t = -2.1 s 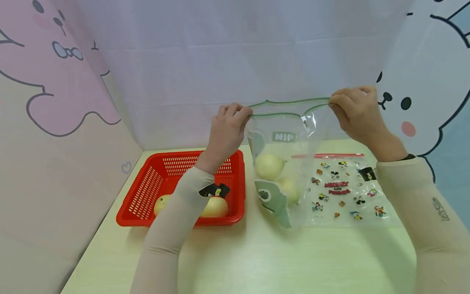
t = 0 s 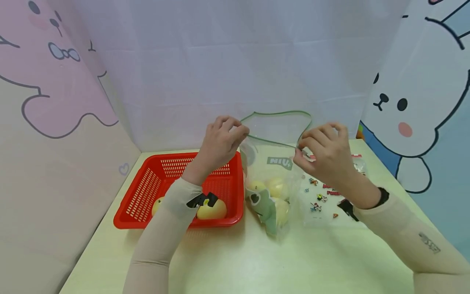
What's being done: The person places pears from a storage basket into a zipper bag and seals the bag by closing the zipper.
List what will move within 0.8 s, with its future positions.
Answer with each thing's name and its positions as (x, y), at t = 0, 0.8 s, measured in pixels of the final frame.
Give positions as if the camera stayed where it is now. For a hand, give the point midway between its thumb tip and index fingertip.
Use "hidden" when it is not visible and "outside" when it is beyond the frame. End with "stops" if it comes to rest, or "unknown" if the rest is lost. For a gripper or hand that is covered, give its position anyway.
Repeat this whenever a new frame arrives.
left hand: (246, 136) (245, 116)
right hand: (300, 147) (298, 157)

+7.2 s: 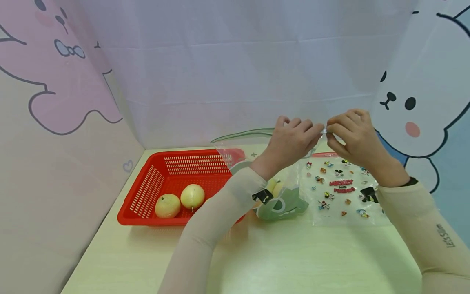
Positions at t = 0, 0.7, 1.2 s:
left hand: (319, 132) (303, 131) (277, 130)

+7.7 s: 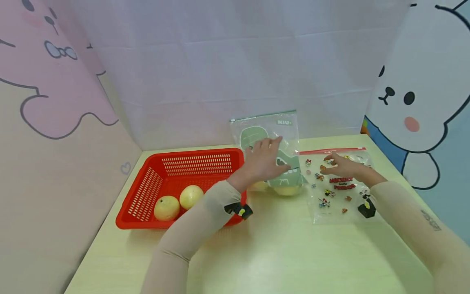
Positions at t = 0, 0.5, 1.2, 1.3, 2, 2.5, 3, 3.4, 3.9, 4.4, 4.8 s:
Mickey print bag with red zipper: (344, 184) (344, 184) (344, 184) (344, 184) (351, 173) (347, 147) (317, 144) (300, 154) (294, 159) (294, 164) (289, 168)
left hand: (283, 151) (328, 189) (339, 215) (338, 215) (332, 198) (318, 177) (289, 181) (272, 194) (277, 200) (269, 152) (261, 136)
right hand: (322, 165) (347, 166) (359, 170) (360, 172) (364, 163) (366, 138) (338, 132) (319, 142) (313, 143) (308, 146) (305, 150)

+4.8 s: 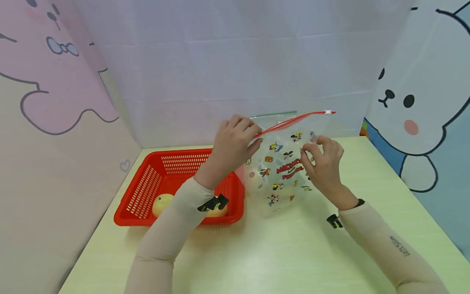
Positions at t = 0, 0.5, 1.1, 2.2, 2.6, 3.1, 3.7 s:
Mickey print bag with red zipper: (285, 163) (282, 163) (282, 171) (285, 179) (284, 182) (283, 191) (286, 188)
left hand: (260, 135) (258, 135) (261, 139) (266, 147) (266, 148) (268, 149) (255, 148)
right hand: (303, 150) (303, 150) (287, 133) (287, 142) (287, 145) (287, 150) (300, 150)

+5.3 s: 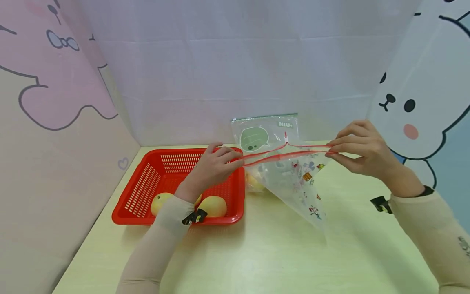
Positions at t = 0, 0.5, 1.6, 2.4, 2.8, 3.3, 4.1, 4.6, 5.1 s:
Mickey print bag with red zipper: (295, 181) (298, 177) (300, 191) (300, 191) (300, 191) (301, 191) (303, 195) (301, 186) (298, 185)
oval yellow pear: (213, 207) (213, 207) (213, 207) (213, 207) (213, 205) (220, 190) (261, 182) (265, 193) (262, 191)
left hand: (239, 164) (249, 179) (253, 196) (221, 200) (218, 203) (225, 191) (265, 185) (270, 197) (266, 195)
right hand: (331, 156) (317, 162) (299, 175) (298, 175) (298, 175) (299, 176) (296, 178) stops

